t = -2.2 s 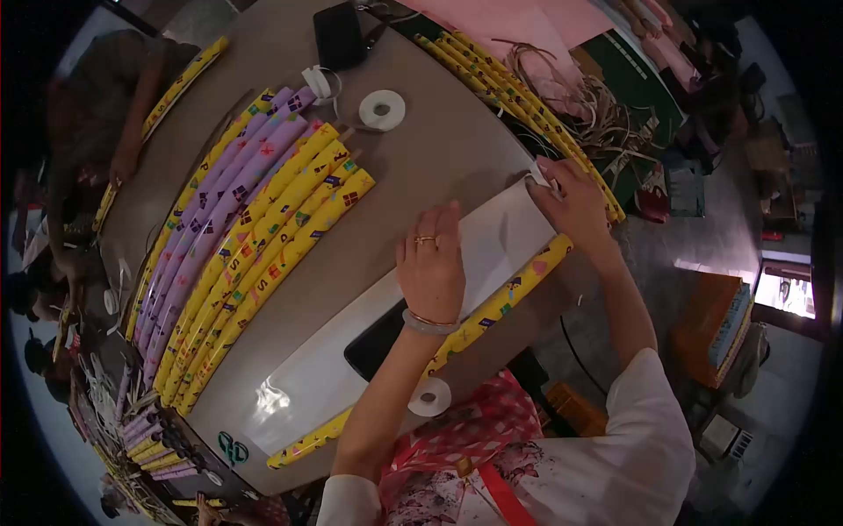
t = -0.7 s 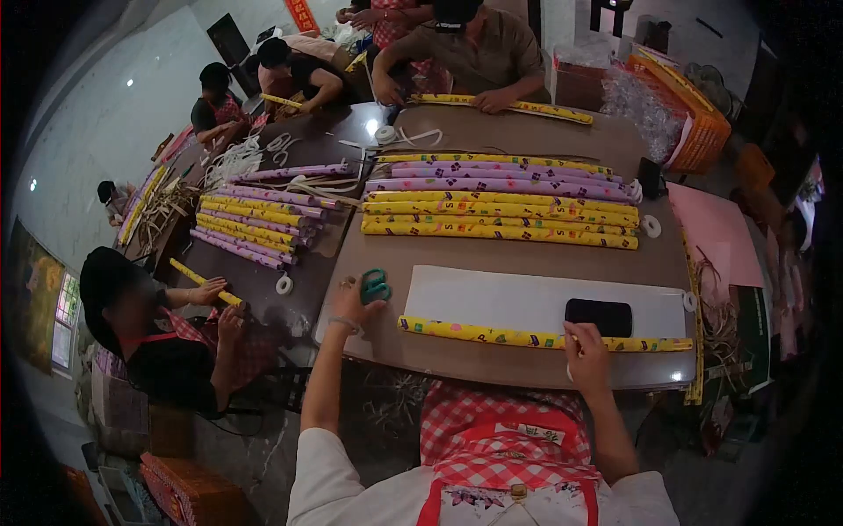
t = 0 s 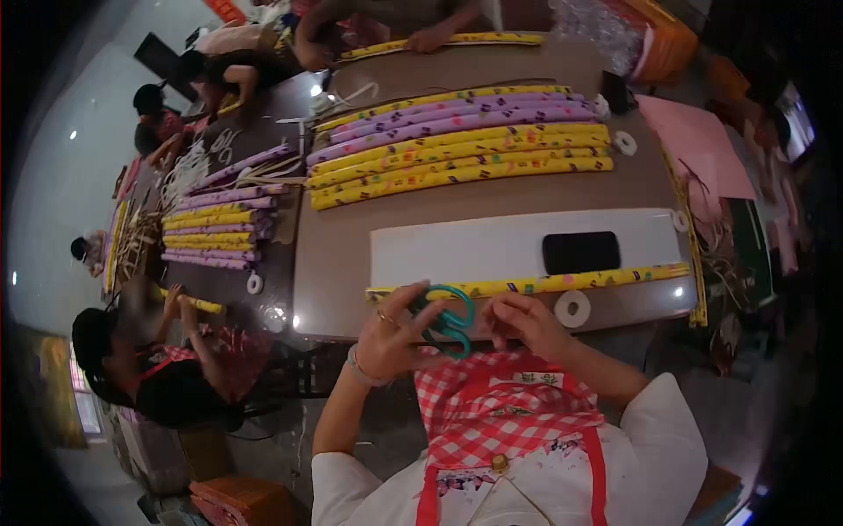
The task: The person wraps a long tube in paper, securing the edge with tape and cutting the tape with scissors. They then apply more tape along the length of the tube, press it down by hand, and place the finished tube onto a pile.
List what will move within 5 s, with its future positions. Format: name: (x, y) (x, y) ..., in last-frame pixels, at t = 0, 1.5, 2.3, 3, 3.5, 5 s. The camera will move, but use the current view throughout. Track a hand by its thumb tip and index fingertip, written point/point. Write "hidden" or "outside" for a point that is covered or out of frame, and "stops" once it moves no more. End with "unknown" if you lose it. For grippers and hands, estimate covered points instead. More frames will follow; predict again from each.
green-handled scissors: (445, 320) (718, 245) (702, 231) (696, 227) (695, 228) (706, 241)
white tape roll: (680, 221) (694, 212) (694, 200) (691, 200) (690, 200) (670, 158)
left hand: (442, 350)/(441, 300) (685, 224)/(687, 214) (692, 205)/(684, 205) (691, 203)/(683, 207) (690, 203)/(681, 206) (668, 164)/(663, 162)
right hand: (503, 307)/(490, 312) (703, 264)/(710, 251) (695, 239)/(687, 238) (691, 235)/(684, 236) (691, 234)/(683, 237) (700, 241)/(703, 229)

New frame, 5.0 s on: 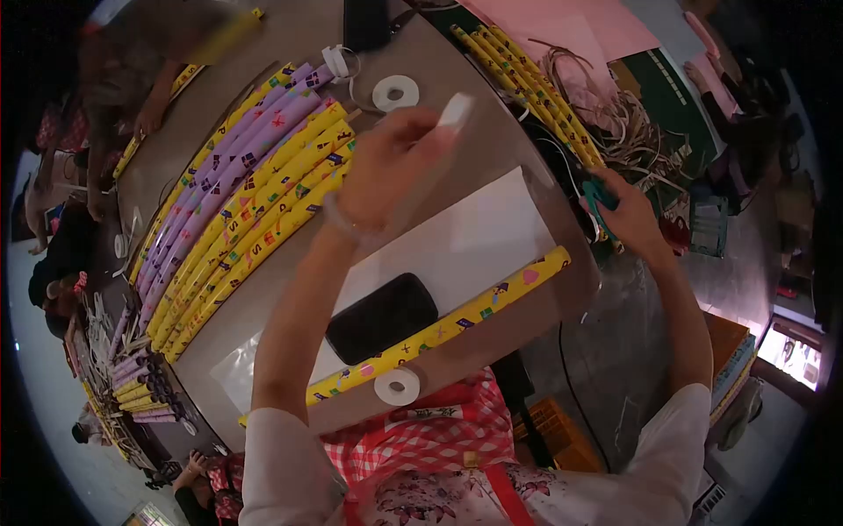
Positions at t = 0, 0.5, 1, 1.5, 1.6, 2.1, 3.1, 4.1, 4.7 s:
green-handled scissors: (595, 197) (440, 100) stops
white tape roll: (454, 113) (208, 429) (210, 417) stops
partly rolled yellow wrapping paper with white back: (435, 289) (435, 289) (435, 289) (435, 289) (435, 289) (435, 289) (435, 289) (333, 311) (347, 311)
left hand: (445, 140)/(442, 128) (213, 421)/(209, 422) (219, 423)/(202, 427) (245, 445)/(231, 444) (241, 441)/(228, 438) (235, 376)/(213, 366) (223, 367)/(211, 359) (213, 378)/(211, 370) (211, 381)/(208, 371)
right hand: (582, 201)/(586, 170) (454, 99)/(453, 86) (521, 168)/(529, 162) (530, 139)/(545, 133) (533, 137)/(544, 126) (282, 350)/(262, 328) (259, 381)/(239, 351) (220, 390)/(219, 386) (212, 382)/(209, 378)

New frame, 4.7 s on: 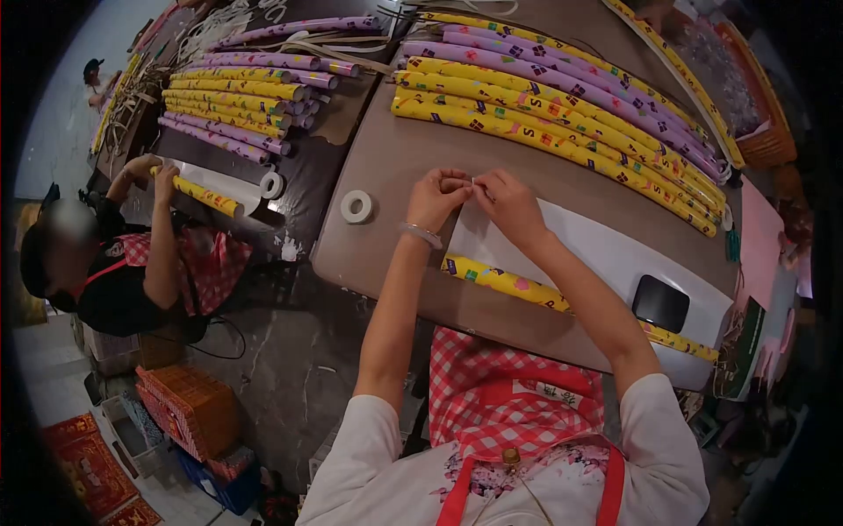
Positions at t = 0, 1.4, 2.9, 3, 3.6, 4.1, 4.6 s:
partly rolled yellow wrapping paper with white back: (595, 274) (596, 271) (578, 274) (578, 277) (581, 283) stops
left hand: (470, 187)/(460, 173) (471, 187)/(462, 174) (470, 189)/(463, 172) (470, 190)/(461, 171) (470, 192)/(467, 180) (463, 212)/(463, 211) (465, 207)/(464, 204)
right hand: (478, 190)/(481, 184) (480, 185)/(483, 183) (558, 196)/(557, 189) (564, 199)/(564, 190) (555, 214)/(559, 208) (561, 224)/(565, 225) (560, 223)/(565, 222)

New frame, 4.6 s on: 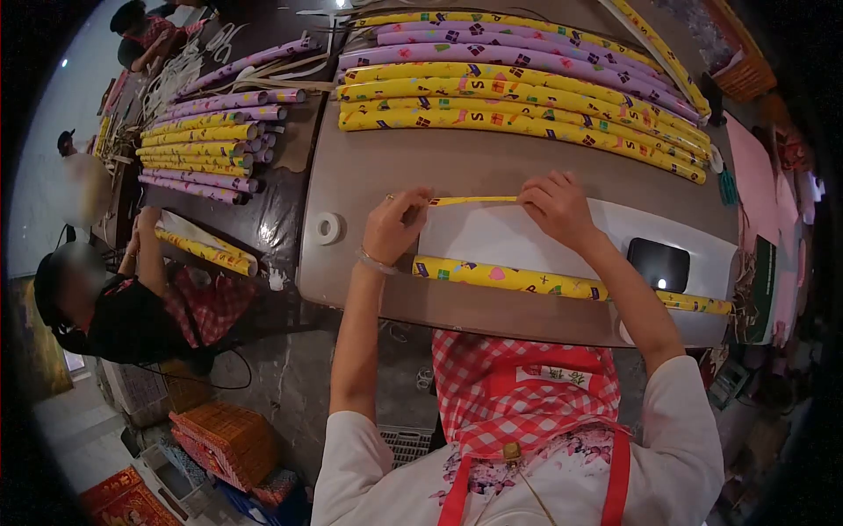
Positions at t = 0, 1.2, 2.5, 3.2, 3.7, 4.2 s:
partly rolled yellow wrapping paper with white back: (566, 260) (572, 253) (588, 255) (575, 250) stops
left hand: (423, 208)/(421, 206) (423, 190)/(412, 171) stops
right hand: (526, 203)/(531, 201) (432, 190)/(436, 186) (433, 189)/(437, 183) (439, 186)/(446, 182) (430, 187)/(439, 181) (459, 184)/(468, 182)

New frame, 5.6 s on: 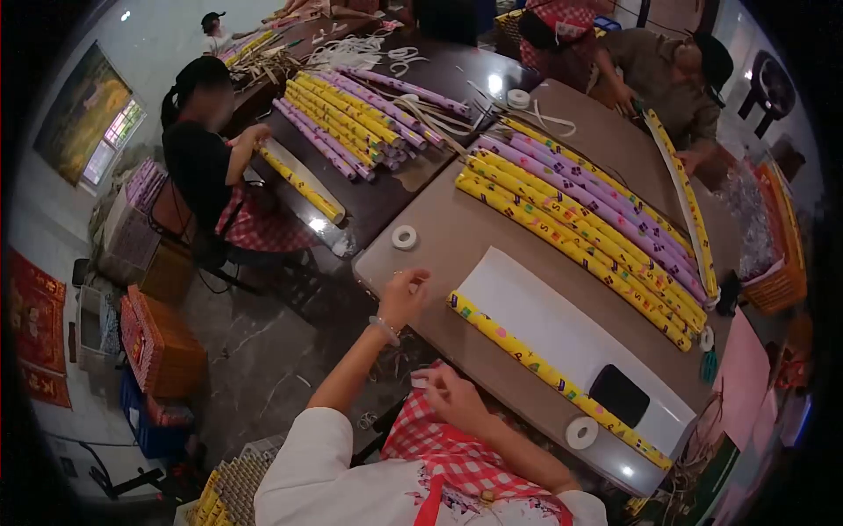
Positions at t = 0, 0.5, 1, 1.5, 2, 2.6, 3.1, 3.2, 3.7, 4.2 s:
long brown cardboard strip: hidden hidden (464, 113) outside outside (599, 451) (574, 496) (579, 487) (533, 403) (533, 398)
left hand: (424, 282)/(425, 271) (458, 148)/(463, 140) (451, 98)/(455, 98) unknown
right hand: (434, 386)/(436, 382) (509, 350)/(504, 349) (563, 334)/(557, 330) (642, 343)/(671, 314) outside (662, 486)/(671, 475) (518, 433)/(528, 406) (518, 429)/(525, 410) (543, 407)/(540, 406) (546, 404)/(537, 402)

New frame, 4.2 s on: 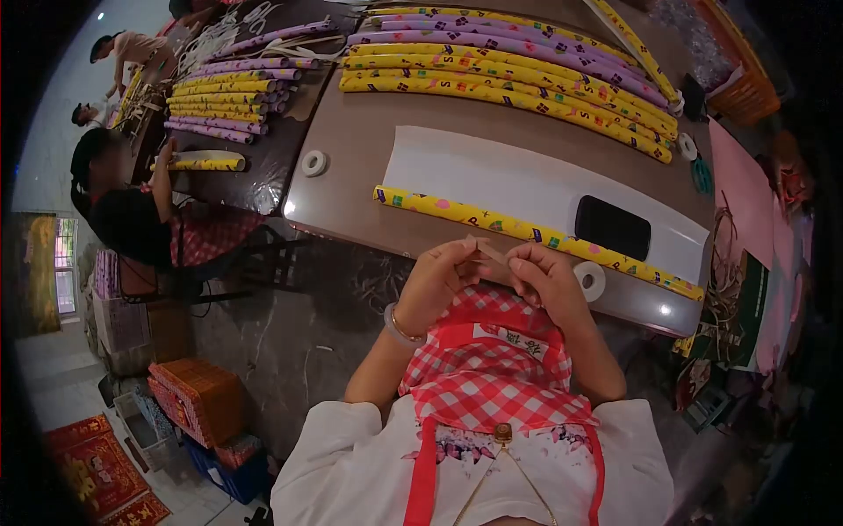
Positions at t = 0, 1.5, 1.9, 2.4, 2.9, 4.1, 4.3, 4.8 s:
long brown cardboard strip: (498, 260) (466, 170) (463, 174) (464, 175) (466, 178) (412, 134) stops
left hand: (462, 242)/(483, 242) (410, 160)/(399, 138) stops
right hand: (514, 262)/(504, 263) (417, 134)/(424, 137) stops

